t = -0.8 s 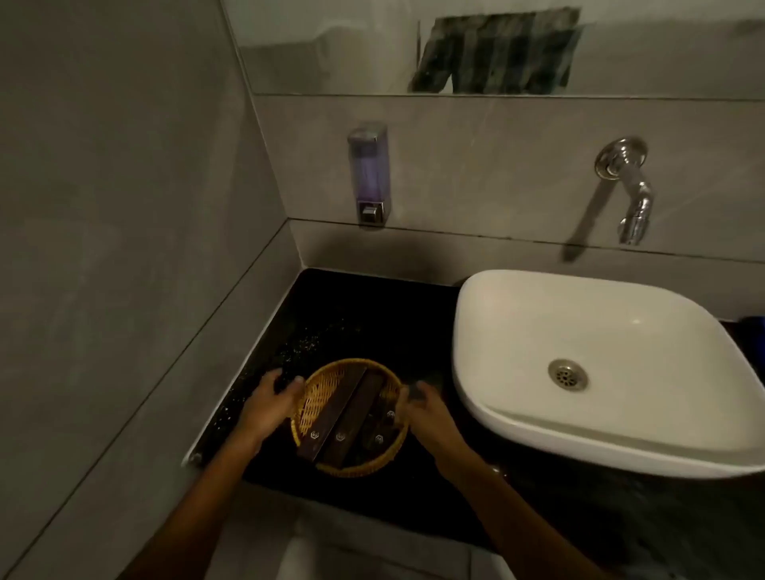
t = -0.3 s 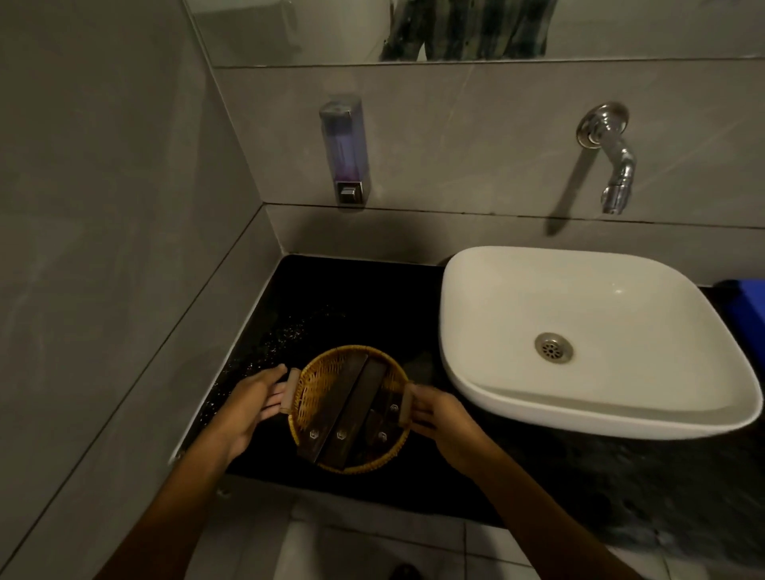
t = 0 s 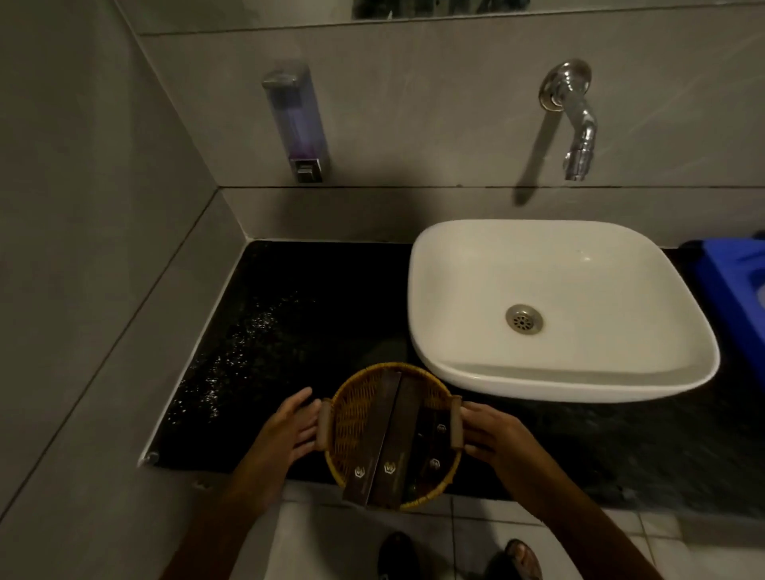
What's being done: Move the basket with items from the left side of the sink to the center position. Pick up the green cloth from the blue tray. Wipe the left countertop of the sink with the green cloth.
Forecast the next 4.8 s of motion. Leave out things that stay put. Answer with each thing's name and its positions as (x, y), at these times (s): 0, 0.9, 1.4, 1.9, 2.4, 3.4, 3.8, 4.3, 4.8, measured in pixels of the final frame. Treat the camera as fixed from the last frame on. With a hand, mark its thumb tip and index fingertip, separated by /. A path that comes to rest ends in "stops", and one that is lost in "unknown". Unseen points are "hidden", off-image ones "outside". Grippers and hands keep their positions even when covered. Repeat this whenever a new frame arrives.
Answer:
round wicker basket with brown boxes: (391, 437) (431, 457) stops
folded green cloth: hidden outside outside outside (344, 353) (213, 358) (221, 345) (213, 375) (265, 343)
left hand: (315, 407)/(313, 388) (735, 349)/(731, 323) outside (755, 325)/(709, 301) (323, 359)/(292, 335) (230, 362)/(204, 346) (235, 355)/(221, 329) (238, 374)/(219, 353) (286, 357)/(276, 330)
right hand: (459, 413)/(442, 410) outside outside outside (355, 354)/(359, 317) (331, 330)/(344, 308) stops

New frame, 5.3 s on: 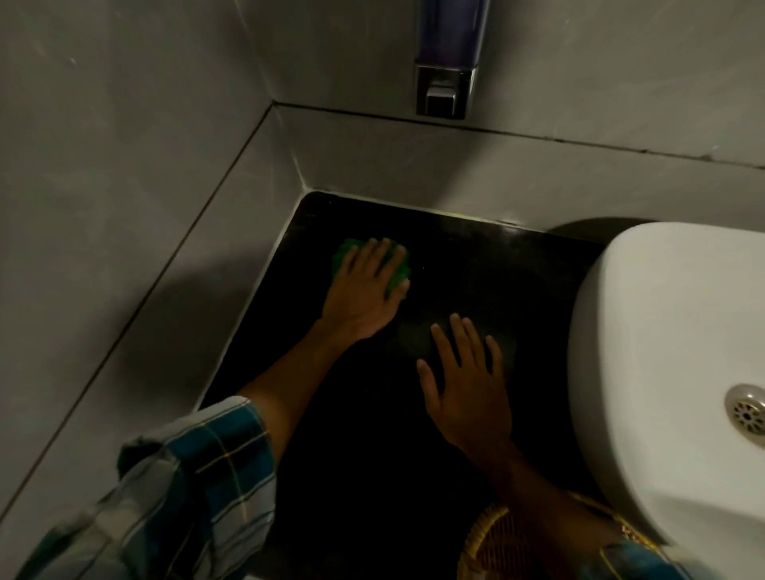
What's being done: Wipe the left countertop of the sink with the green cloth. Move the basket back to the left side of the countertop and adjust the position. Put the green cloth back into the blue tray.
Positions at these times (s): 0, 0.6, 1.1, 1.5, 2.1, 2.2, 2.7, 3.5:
round wicker basket with brown boxes: (526, 553) (526, 553) (526, 553) (556, 578) (419, 474) (393, 453) (392, 488) (392, 488)
folded green cloth: (372, 263) (414, 245) (399, 295) (399, 295) (399, 295) (399, 295) (403, 294) outside
left hand: (397, 291)/(391, 257) (434, 271)/(435, 242) (443, 366)/(414, 306) outside/(446, 559) (341, 477)/(308, 410) (318, 437)/(288, 386) (394, 305)/(367, 292) outside
right hand: (428, 360)/(441, 329) (431, 361)/(443, 339) (457, 379)/(460, 342) outside (510, 528)/(512, 503) (472, 485)/(474, 474) (542, 512)/(557, 478) outside

